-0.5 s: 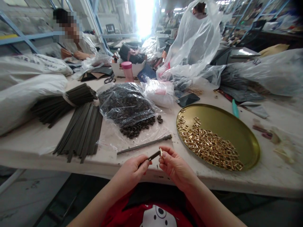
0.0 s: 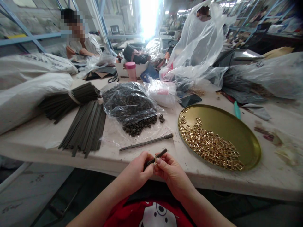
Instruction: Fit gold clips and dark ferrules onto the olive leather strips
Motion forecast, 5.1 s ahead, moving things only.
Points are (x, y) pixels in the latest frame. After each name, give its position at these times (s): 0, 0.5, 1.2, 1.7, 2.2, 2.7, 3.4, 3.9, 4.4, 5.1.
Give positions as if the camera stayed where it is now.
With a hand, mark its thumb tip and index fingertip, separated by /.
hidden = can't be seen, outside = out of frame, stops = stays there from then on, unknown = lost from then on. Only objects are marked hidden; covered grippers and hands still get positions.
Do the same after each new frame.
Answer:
olive leather strip: (153, 161) (158, 160) (155, 167) (158, 177) (162, 177) (161, 174) (156, 169) (155, 162) (155, 165) (154, 159)
gold metal clip: (156, 160) (156, 165) (156, 167) (157, 172) (160, 175) (161, 173) (160, 168) (157, 160) (159, 164) (159, 159)
left hand: (154, 164)/(156, 165) (157, 166)/(158, 169) (155, 167)/(154, 172) (156, 172)/(155, 176) (160, 175)/(159, 179) (161, 174)/(160, 177) (158, 173)/(161, 177) (161, 162)/(161, 169) (156, 166)/(157, 167) (157, 162)/(161, 161)
right hand: (157, 159)/(157, 156) (157, 160)/(156, 163) (159, 168)/(154, 166) (161, 183)/(154, 175) (163, 180)/(163, 181) (165, 175)/(168, 177) (163, 168)/(162, 167) (162, 168)/(158, 162) (164, 165)/(161, 166) (159, 151)/(162, 154)

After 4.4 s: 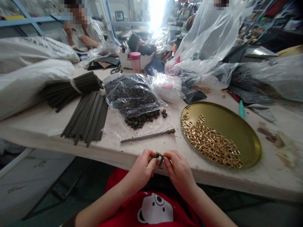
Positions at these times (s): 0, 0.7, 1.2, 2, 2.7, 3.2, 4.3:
olive leather strip: (156, 158) (155, 152) (151, 142) (156, 137) (152, 146) (152, 148) (157, 158)
gold metal clip: (160, 157) (160, 152) (158, 140) (158, 137) (158, 142) (159, 145) (163, 154)
dark ring ferrule: hidden hidden (163, 112) (161, 138) (156, 143) (155, 146) (159, 158)
left hand: (157, 158)/(158, 160) (158, 155)/(163, 154) (159, 141)/(159, 144) (158, 139)/(157, 144) (157, 147)/(161, 148) (160, 147)/(160, 143) (157, 159)/(161, 143)
right hand: (165, 158)/(162, 159) (161, 144)/(163, 148) (163, 115)/(163, 115) (163, 139)/(158, 140) (159, 143)/(157, 143) (163, 147)/(157, 148) (160, 154)/(157, 157)

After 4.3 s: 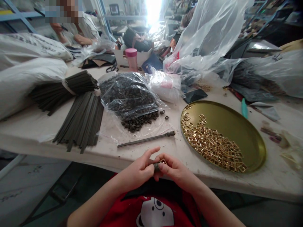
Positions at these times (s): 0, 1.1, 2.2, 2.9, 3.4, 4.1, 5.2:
olive leather strip: (156, 167) (155, 177) (156, 176) (155, 182) (145, 146) (149, 145) (149, 147)
gold metal clip: (163, 162) hidden hidden hidden (173, 142) (171, 139) (180, 142)
dark ring ferrule: (158, 167) (157, 177) (158, 177) (159, 183) (169, 143) (169, 141) (177, 142)
olive leather strip: hidden hidden hidden hidden hidden (95, 135) (142, 159)
left hand: (156, 169)/(160, 149) (155, 178)/(152, 177) (157, 180)/(157, 181) (157, 189)/(154, 196) (153, 149)/(156, 146) (101, 118)/(97, 116) (151, 150)/(156, 145)
right hand: (159, 163)/(156, 166) (159, 180)/(160, 177) (161, 176)/(161, 176) (164, 182)/(159, 179) (173, 144)/(169, 141) (169, 143)/(170, 135) (165, 120)/(163, 119)

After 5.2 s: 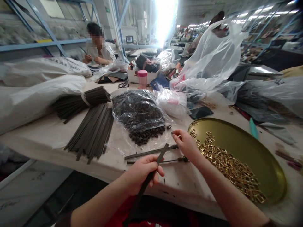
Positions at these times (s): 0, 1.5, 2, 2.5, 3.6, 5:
olive leather strip: (151, 175) (156, 191) (158, 188) (161, 177) (164, 179) (170, 175)
dark ring ferrule: (172, 134) (173, 173) (171, 175) (164, 172) (165, 179) (162, 180)
left hand: (160, 166)/(165, 161) (170, 183)/(168, 180) (171, 180)/(168, 180) (168, 177)/(165, 177) (165, 183)/(168, 181) (169, 185)/(170, 166)
right hand: (172, 135)/(171, 135) (173, 168)/(173, 172) (171, 169)/(170, 174) (169, 174)/(166, 174) (169, 178)/(169, 184) (166, 178)/(168, 166)

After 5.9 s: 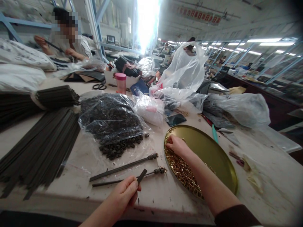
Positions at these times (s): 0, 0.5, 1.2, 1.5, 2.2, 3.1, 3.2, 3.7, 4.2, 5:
olive leather strip: (141, 177) (142, 193) (144, 192) (142, 182) (140, 179) (139, 181) (138, 180) (138, 186) (139, 186) (135, 185)
gold metal clip: hidden hidden (169, 146) (162, 154) (143, 194) (141, 193) (140, 194) (140, 199) (142, 201) (147, 193)
left hand: (141, 180)/(139, 190) (142, 200)/(140, 210) (144, 200)/(141, 210) (142, 188)/(141, 196) (140, 188)/(139, 194) (140, 191)/(138, 196) (138, 190)/(138, 195) (139, 195)/(137, 202) (139, 197)/(138, 202) (133, 194)/(133, 203)
right hand: (167, 144)/(168, 142) (167, 145)/(168, 142) (168, 146)/(170, 146) (163, 155)/(162, 154) (143, 200)/(139, 183) (141, 193)/(141, 190) (140, 194)/(139, 191) (140, 201)/(138, 194) (141, 202)/(134, 193) (148, 194)/(149, 185)

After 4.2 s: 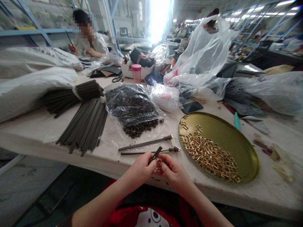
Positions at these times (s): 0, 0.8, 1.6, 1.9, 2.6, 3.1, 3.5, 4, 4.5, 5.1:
olive leather strip: (156, 154) (153, 151) (158, 159) (159, 159) (160, 168) (161, 167) (160, 172) (159, 172) (154, 166) (152, 168)
gold metal clip: (159, 163) (163, 156) (157, 161) (156, 165) (156, 168) (155, 169) (157, 172) (158, 173) (157, 164) (155, 168)
left hand: (156, 161)/(156, 164) (152, 155)/(152, 162) (157, 165)/(158, 169) (157, 164)/(158, 167) (155, 167)/(152, 172) (155, 170)/(151, 174) (157, 173)/(154, 176) (157, 173)/(156, 177) (156, 171)/(159, 172) (154, 171)/(159, 172)
right hand: (158, 162)/(152, 157) (164, 155)/(165, 153) (158, 161)/(158, 160) (157, 162)/(156, 163) (166, 172)/(159, 171) (165, 173)/(155, 165) (162, 172)/(160, 176) (161, 172)/(163, 170) (160, 166)/(161, 166) (160, 178)/(154, 173)

